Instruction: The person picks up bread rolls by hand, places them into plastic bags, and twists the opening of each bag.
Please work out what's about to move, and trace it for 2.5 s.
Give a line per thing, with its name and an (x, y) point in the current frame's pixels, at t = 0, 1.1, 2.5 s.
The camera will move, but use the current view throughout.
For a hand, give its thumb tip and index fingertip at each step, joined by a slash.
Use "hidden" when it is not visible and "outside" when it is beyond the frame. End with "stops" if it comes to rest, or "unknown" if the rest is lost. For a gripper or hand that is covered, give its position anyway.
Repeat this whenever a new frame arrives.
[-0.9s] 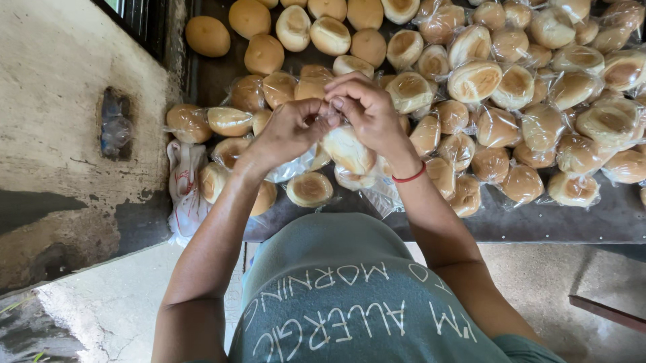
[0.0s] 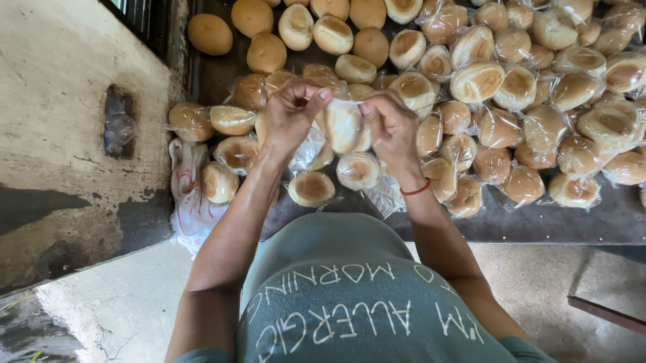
bread roll in clear plastic bag: (343, 125) (405, 167) hidden
bunch of clear plastic bags: (306, 151) (305, 166) (298, 155)
left hand: (328, 93)/(325, 90) (318, 124)/(318, 127) (313, 117)/(305, 82)
right hand: (367, 106)/(366, 109) (339, 113)/(349, 106) (372, 61)/(366, 35)

